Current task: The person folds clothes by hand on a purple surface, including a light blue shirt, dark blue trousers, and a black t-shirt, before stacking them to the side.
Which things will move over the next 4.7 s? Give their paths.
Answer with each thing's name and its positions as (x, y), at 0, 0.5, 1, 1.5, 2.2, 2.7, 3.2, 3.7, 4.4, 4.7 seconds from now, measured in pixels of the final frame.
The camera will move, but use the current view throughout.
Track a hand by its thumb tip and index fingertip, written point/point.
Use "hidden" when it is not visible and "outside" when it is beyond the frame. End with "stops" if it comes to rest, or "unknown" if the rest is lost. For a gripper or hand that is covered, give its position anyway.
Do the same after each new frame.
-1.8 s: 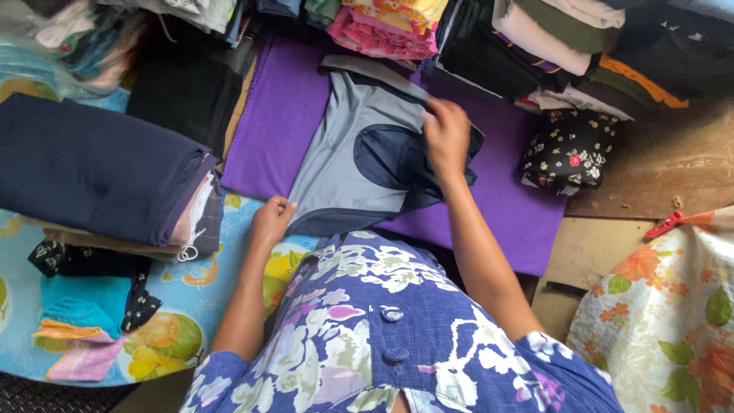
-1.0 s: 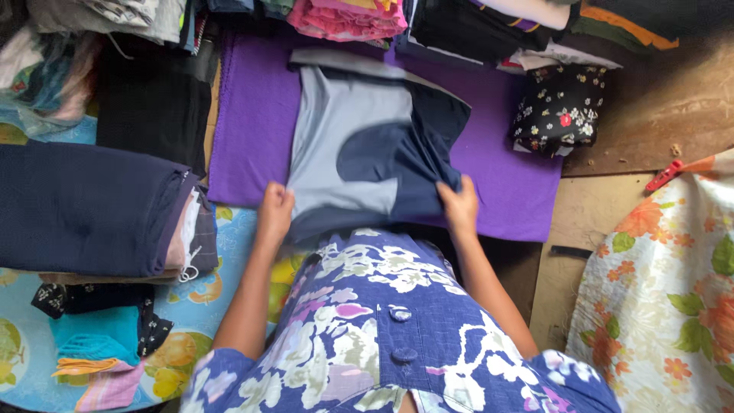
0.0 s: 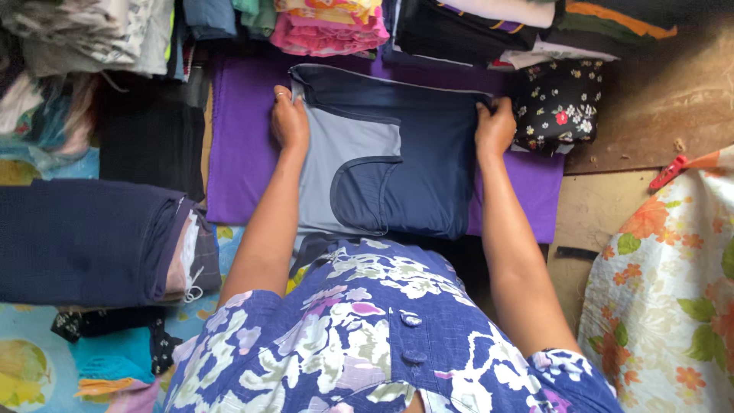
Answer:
light blue and navy shirt: (388, 155) (396, 155) (387, 161) (387, 174) (392, 167) (389, 162) (388, 187) (381, 188) (405, 161) (394, 142)
left hand: (302, 99)/(290, 94) (357, 134)/(352, 105) (350, 114)/(334, 84) (331, 105)/(308, 77) (352, 159)/(348, 129) (316, 87)/(297, 71) (286, 169)/(297, 157) (305, 156)/(284, 141) (312, 110)/(299, 101) (318, 81)/(299, 69)
right hand: (478, 106)/(491, 107) (370, 158)/(375, 129) (429, 128)/(460, 102) (457, 122)/(488, 103) (436, 176)/(465, 152) (471, 118)/(506, 96) (478, 191)/(477, 183) (460, 172)/(482, 159) (530, 139)/(536, 133) (488, 103)/(501, 93)

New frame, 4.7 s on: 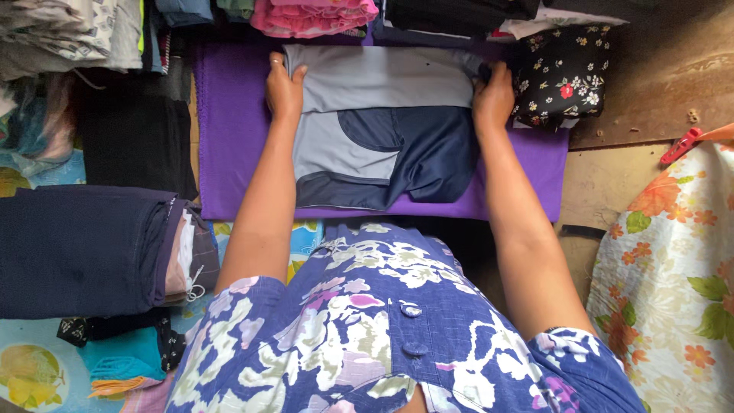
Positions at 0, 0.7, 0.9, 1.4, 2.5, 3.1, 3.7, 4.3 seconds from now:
light blue and navy shirt: (387, 126) (380, 124) (380, 126) (378, 132) (375, 133) (356, 139) (351, 143) (397, 133)
left hand: (303, 68)/(282, 56) (301, 175)/(290, 164) (297, 177)/(288, 166) (288, 177)/(275, 163) (328, 132)/(313, 101) (287, 195)/(266, 175) (263, 202)/(260, 192) (360, 112)/(364, 86)
right hand: (483, 79)/(496, 66) (441, 181)/(463, 190) (458, 181)/(465, 183) (465, 181)/(480, 172) (430, 147)/(456, 121) (407, 190)/(410, 174) (368, 190)/(367, 187) (422, 128)/(438, 102)

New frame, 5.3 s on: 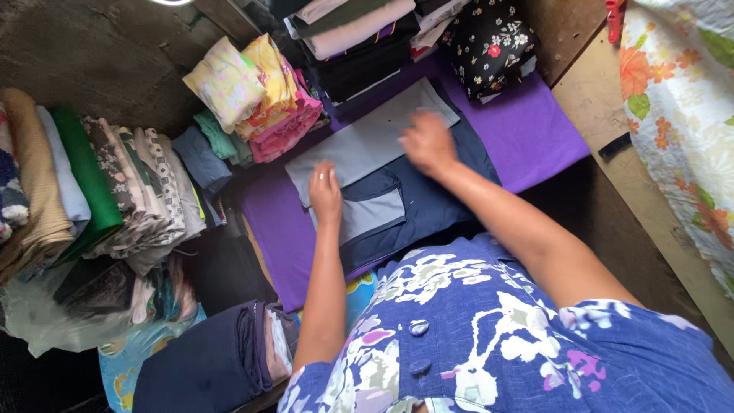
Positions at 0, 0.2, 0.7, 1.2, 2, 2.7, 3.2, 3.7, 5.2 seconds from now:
light blue and navy shirt: (390, 178) (400, 177) (398, 174) (395, 185) (386, 192) (381, 159) (374, 155) (369, 161) (367, 166)
left hand: (334, 172)/(333, 165) (353, 158)/(344, 141) (328, 172)/(308, 158) (338, 231)/(317, 217) (334, 277)/(329, 275) (299, 192)/(297, 191) (319, 212)/(315, 217) (321, 218)/(316, 225) (331, 191)/(310, 180)
right hand: (403, 145)/(406, 134) (363, 166)/(356, 144) (415, 111)/(427, 75) (448, 162)/(455, 129) (492, 210)/(509, 210) (470, 99)/(467, 94) (472, 126)/(482, 114) (457, 122)/(455, 110) (421, 132)/(430, 97)

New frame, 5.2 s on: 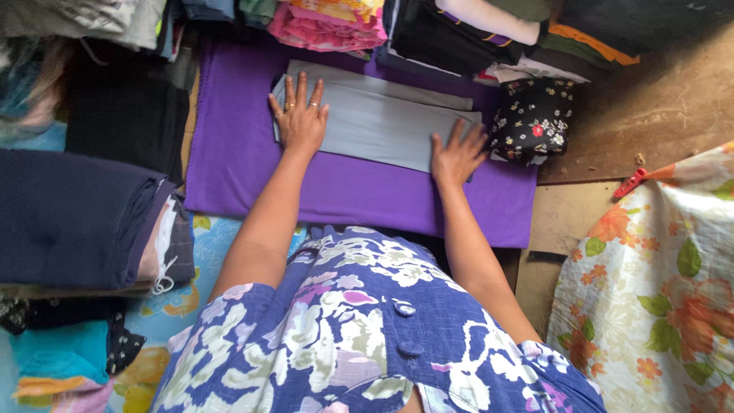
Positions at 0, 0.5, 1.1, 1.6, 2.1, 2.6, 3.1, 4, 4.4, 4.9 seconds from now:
light blue and navy shirt: (376, 119) (373, 122) (366, 145) (353, 146) (355, 144) (356, 141) (333, 136) (333, 135) (335, 134) (336, 140)
left hand: (327, 108)/(319, 79) (299, 117)/(274, 111) (285, 148)/(268, 132) (351, 171)/(345, 132) (346, 173)/(341, 138) (343, 165)/(339, 136) (342, 167)/(338, 139) (346, 169)/(340, 143) (347, 168)/(344, 140) (365, 178)/(358, 144)
right hand: (435, 137)/(464, 120) (447, 145)/(468, 146) (444, 174)/(470, 165) (367, 158)/(380, 131) (365, 166)/(379, 139) (435, 166)/(463, 154) (373, 148)/(387, 130) (366, 174)/(361, 144) (367, 183)/(365, 157) (388, 154)/(405, 154)

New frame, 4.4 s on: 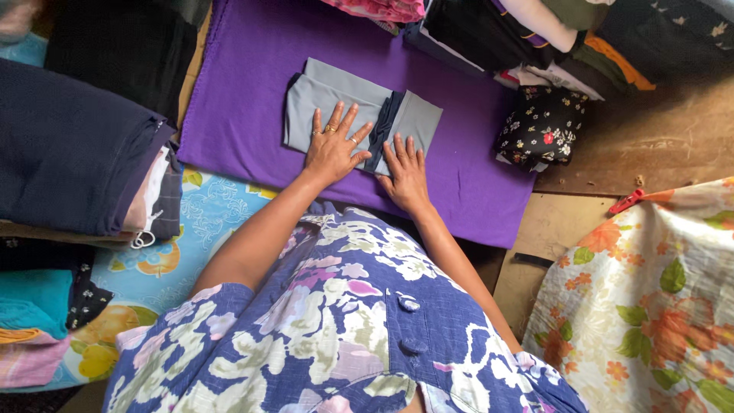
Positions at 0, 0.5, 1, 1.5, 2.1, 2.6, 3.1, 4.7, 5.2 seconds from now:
light blue and navy shirt: (362, 117) (361, 123) (412, 147) (387, 138) (390, 125) (397, 136) (402, 142) hidden hidden
left hand: (370, 155)/(371, 124) (386, 168)/(385, 132) (388, 158)/(394, 144) (357, 113)/(369, 117) (366, 104)/(361, 86) (371, 155)/(372, 122) (369, 157)/(368, 126) (373, 162)/(368, 130) (371, 164)/(366, 134)
right hand: (386, 174)/(389, 146) (411, 146)/(428, 148) (463, 167)/(470, 162) (362, 144)/(371, 121) (349, 183)/(363, 143) (384, 146)/(387, 117) (376, 137)/(389, 104) unknown

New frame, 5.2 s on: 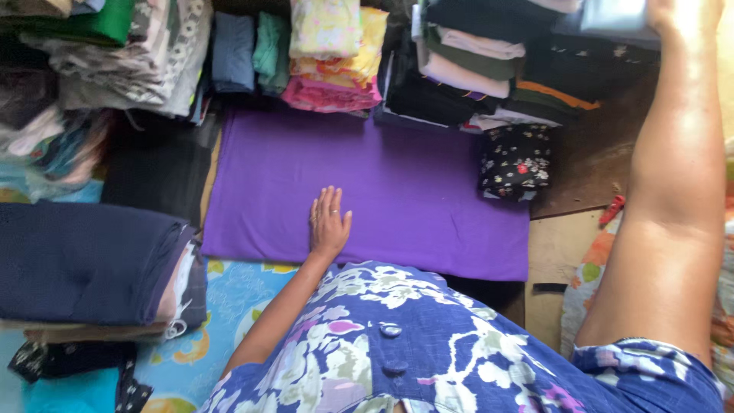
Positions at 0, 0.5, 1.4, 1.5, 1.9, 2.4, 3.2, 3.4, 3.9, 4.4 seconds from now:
black garment: (158, 174) (158, 174) (153, 165) (153, 164) (259, 171) (384, 192) (357, 186) (359, 183) (361, 184) (405, 146)
left hand: (350, 213)/(338, 189) (346, 208)/(341, 190) (186, 176)/(180, 178) (181, 173)/(178, 176) (312, 165)/(308, 163) (374, 177)/(386, 172) (247, 193)/(241, 193) (270, 189)/(260, 182) (323, 187)/(316, 176) (286, 144)/(273, 137)

